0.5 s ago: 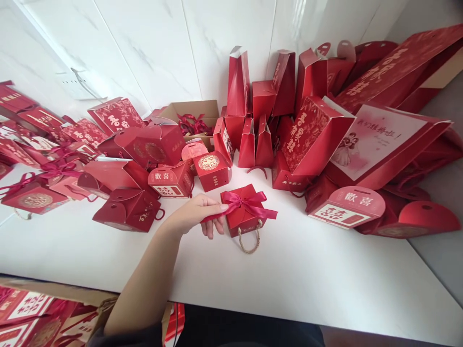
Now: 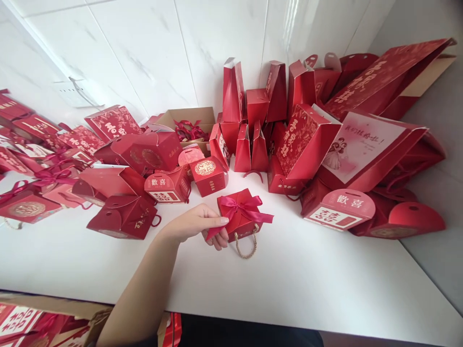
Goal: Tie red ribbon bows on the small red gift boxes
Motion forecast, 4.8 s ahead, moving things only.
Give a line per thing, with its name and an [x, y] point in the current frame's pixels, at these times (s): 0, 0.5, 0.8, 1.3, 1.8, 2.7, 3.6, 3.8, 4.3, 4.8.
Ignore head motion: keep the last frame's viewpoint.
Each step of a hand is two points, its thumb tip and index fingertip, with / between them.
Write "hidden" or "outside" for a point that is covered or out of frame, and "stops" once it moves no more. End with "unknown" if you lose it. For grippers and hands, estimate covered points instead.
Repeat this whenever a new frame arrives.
small red gift box with ribbon bow and rope handle: [238, 214] [237, 214] [241, 214] [239, 207] [230, 208] [230, 210] [248, 204] [249, 205] [250, 208] [247, 212]
left hand: [232, 219]/[227, 240] [237, 244]/[230, 255] [208, 192]/[213, 188] [224, 204]/[220, 209] [228, 200]/[214, 207] [225, 213]/[223, 192] [254, 247]/[250, 197] [250, 242]/[254, 209] [243, 232]/[249, 205] [240, 216]/[247, 199]

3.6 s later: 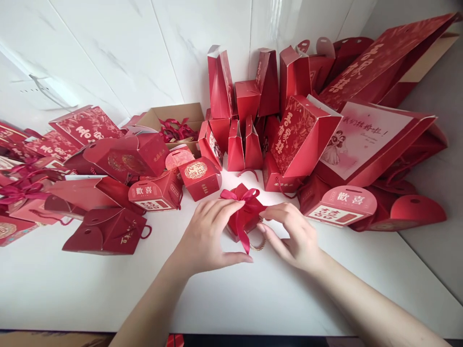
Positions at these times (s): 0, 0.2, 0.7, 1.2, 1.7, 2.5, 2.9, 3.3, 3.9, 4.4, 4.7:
small red gift box with ribbon bow and rope handle: [243, 211] [245, 211] [246, 215] [243, 220] [249, 216] [236, 209] [236, 209] [232, 203] [235, 204] [231, 200] [233, 205]
left hand: [252, 260]/[245, 204] [248, 255]/[250, 217] [240, 243]/[244, 213] [235, 226]/[242, 206] [235, 228]/[251, 227] [233, 199]/[229, 197] [237, 204]/[233, 200] [233, 201]/[227, 192] [217, 197]/[207, 215] [221, 196]/[214, 209] [224, 201]/[216, 214]
right hand: [262, 225]/[260, 216] [265, 216]/[261, 207] [266, 223]/[259, 220] [247, 260]/[237, 261] [271, 198]/[266, 198] [240, 183]/[234, 197] [238, 190]/[225, 195] [250, 199]/[237, 181] [246, 199]/[232, 185] [246, 203]/[235, 177] [255, 206]/[245, 199]

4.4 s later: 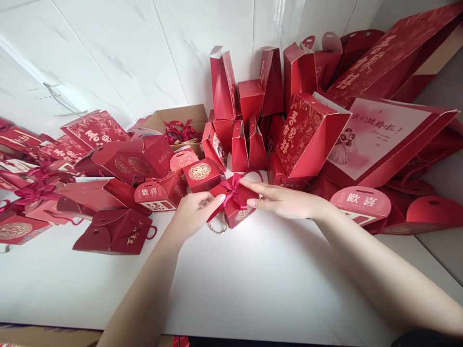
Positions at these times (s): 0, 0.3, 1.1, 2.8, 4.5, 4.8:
small red gift box with ribbon bow and rope handle: [235, 200] [237, 206] [243, 215] [244, 207] [248, 230] [248, 230]
left hand: [225, 197]/[218, 211] [228, 202]/[220, 215] [235, 211]/[225, 221] [248, 232]/[237, 186] [239, 240]/[243, 217] [241, 243]/[235, 221]
right hand: [250, 204]/[239, 177] [260, 207]/[249, 200] [248, 199]/[251, 202] unknown

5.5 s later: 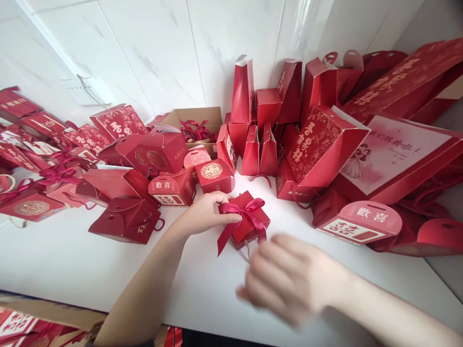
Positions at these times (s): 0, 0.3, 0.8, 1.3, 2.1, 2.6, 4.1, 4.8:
left hand: [243, 218]/[229, 216] [240, 203]/[228, 215] [241, 200]/[227, 212] [244, 201]/[228, 212] [245, 202]/[231, 212] [242, 200]/[230, 212] [246, 207]/[235, 212] [245, 205]/[234, 215]
right hand: [247, 300]/[247, 285] [253, 219]/[257, 221] [260, 211]/[263, 220] [260, 208]/[274, 221] [266, 205]/[282, 217] [266, 213]/[285, 222] [280, 212]/[296, 224] [263, 223]/[253, 221]

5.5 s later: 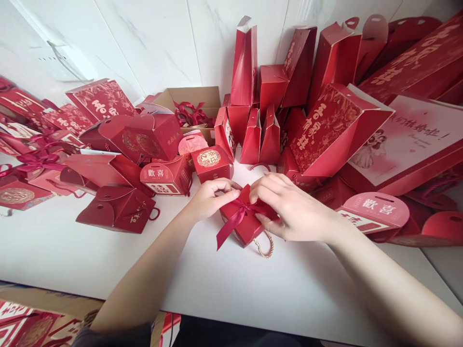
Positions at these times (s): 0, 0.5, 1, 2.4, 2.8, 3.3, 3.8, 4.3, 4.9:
small red gift box with ribbon bow and rope handle: [245, 215] [243, 213] [244, 211] [249, 212] [248, 213] [249, 220] stops
left hand: [240, 193]/[227, 201] [240, 190]/[226, 199] [241, 191]/[221, 202] [249, 206]/[220, 202] [249, 209]/[221, 203] [248, 205]/[234, 193] [235, 240]/[218, 248] [234, 245]/[214, 247] [222, 233]/[242, 193]
right hand: [263, 215]/[253, 207] [256, 207]/[259, 207] [259, 206]/[260, 205] [281, 215]/[311, 228] [268, 178]/[263, 187] [256, 205]/[261, 212] [257, 203]/[267, 217] [258, 205]/[269, 215] [281, 211]/[291, 215]

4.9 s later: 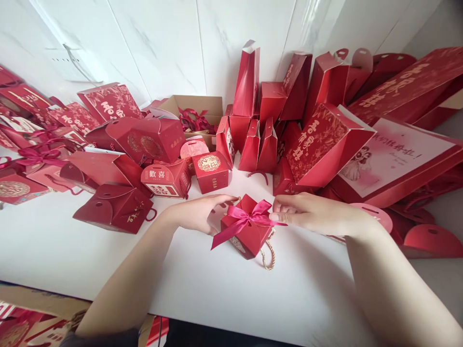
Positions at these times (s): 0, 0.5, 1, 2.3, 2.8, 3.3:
small red gift box with ribbon bow and rope handle: [247, 226] [251, 227] [239, 190] [224, 179] [239, 190] [246, 187]
left hand: [219, 236]/[241, 198] [238, 240]/[256, 193] [233, 208]/[222, 160] [222, 201]/[211, 154] [222, 202]/[225, 164] [237, 208]/[221, 163]
right hand: [277, 217]/[286, 222] [278, 215]/[291, 220] [276, 191]/[273, 185] [258, 226]/[243, 219] [232, 223]/[251, 177] [244, 204]/[253, 178]

